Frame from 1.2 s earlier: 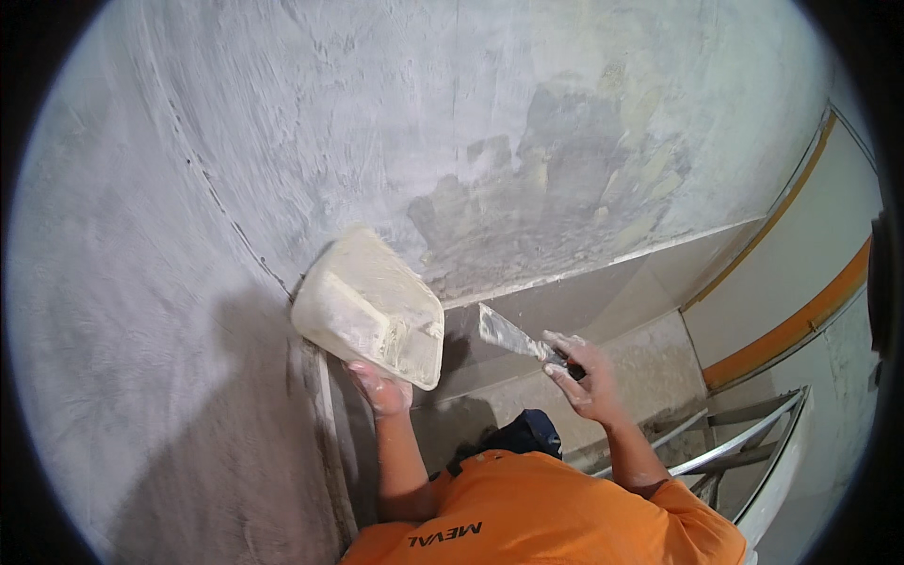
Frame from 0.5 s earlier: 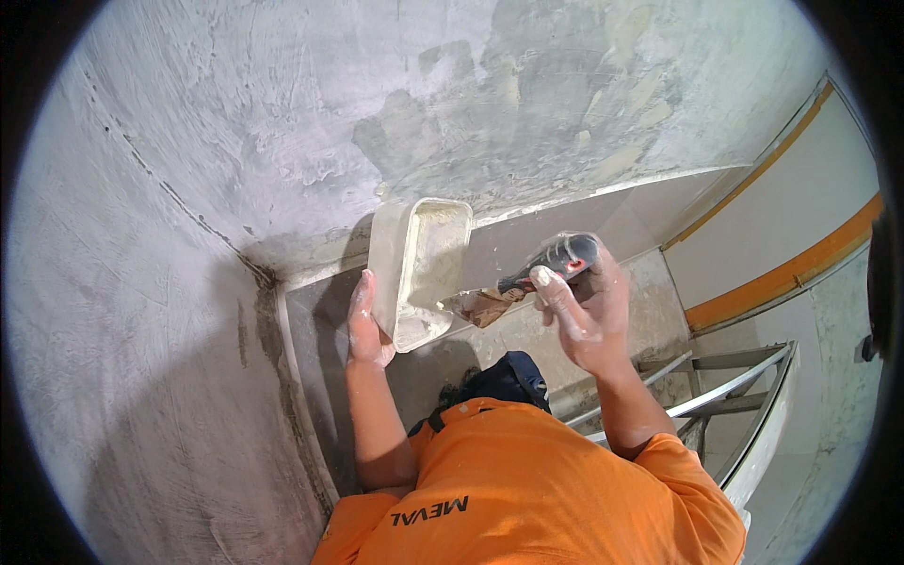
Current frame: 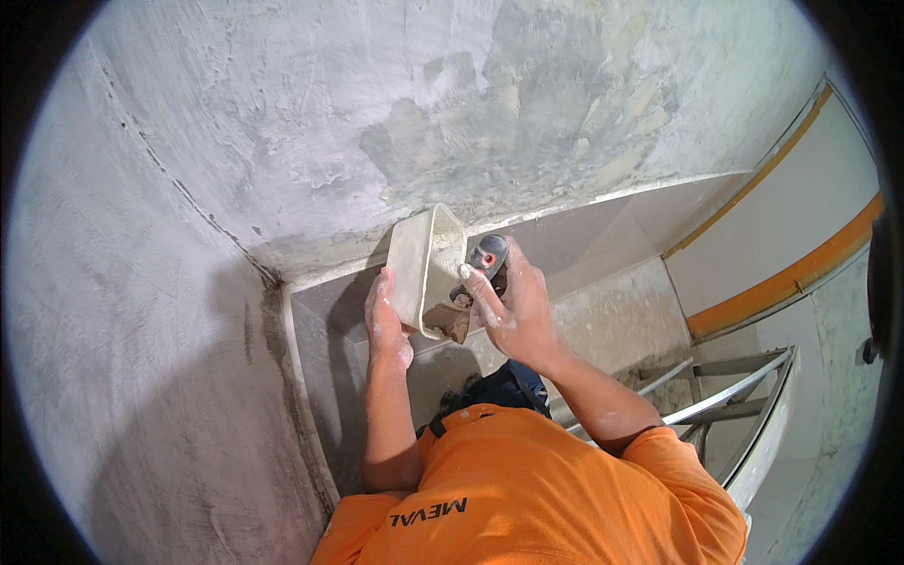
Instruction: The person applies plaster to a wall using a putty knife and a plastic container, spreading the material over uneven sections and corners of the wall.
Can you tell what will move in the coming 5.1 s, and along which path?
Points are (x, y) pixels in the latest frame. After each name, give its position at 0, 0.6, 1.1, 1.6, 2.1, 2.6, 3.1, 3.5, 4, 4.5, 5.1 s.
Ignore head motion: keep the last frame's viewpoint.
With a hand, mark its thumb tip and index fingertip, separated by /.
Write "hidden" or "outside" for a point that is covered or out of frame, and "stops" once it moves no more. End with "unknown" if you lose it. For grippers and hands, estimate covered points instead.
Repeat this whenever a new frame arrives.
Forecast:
white plastic container: (427, 271) (400, 269) (320, 265) (358, 306) (352, 330) (358, 332) (364, 319) (352, 334) (357, 343) (352, 346) (358, 349)
putty knife with dark handle: (469, 290) (484, 245) (440, 280) (477, 222) (417, 225) (427, 273) (494, 238) (400, 265) (500, 255) (495, 248) (433, 272)
left hand: (384, 269)/(400, 265) (343, 285)/(370, 262) (276, 312)/(294, 271) (328, 319)/(346, 289) (323, 344)/(339, 313) (322, 364)/(332, 331) (319, 355)/(332, 323) (313, 361)/(325, 331) (319, 368)/(331, 339) (327, 370)/(333, 346) (328, 367)/(340, 342)
right hand: (471, 278)/(481, 258) (548, 255)/(537, 251) (497, 308)/(463, 280) (497, 248)/(492, 233) (442, 242)/(447, 230) (450, 292)/(454, 289) (506, 255)/(512, 266) (423, 284)/(432, 278) (510, 273)/(516, 276) (504, 264)/(511, 266) (456, 300)/(457, 289)

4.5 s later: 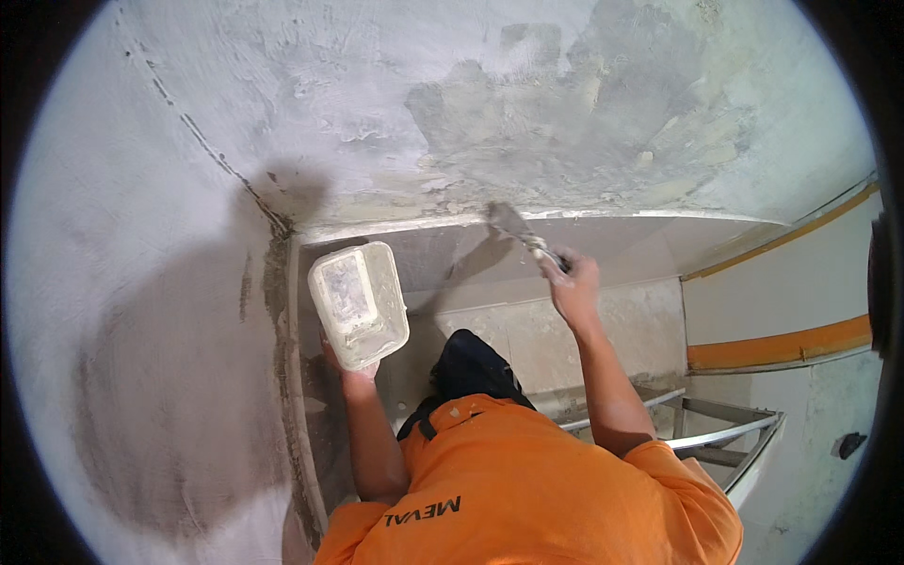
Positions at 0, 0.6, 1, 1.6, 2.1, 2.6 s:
white plastic container: (359, 304) (365, 308) (384, 303) (399, 295) (448, 304) (659, 267)
putty knife with dark handle: (531, 240) (461, 249) (518, 269) (503, 251) (691, 266) (728, 294)
left hand: (329, 324)/(340, 300) (330, 321)/(348, 297) (344, 309)/(365, 286) (384, 302)/(386, 279) (407, 289)/(433, 273) (637, 253)/(641, 261)
right hand: (537, 260)/(543, 262) (478, 285)/(483, 273) (529, 286)/(528, 288) (524, 276)/(520, 276) (679, 282)/(670, 289) (733, 318)/(723, 312)

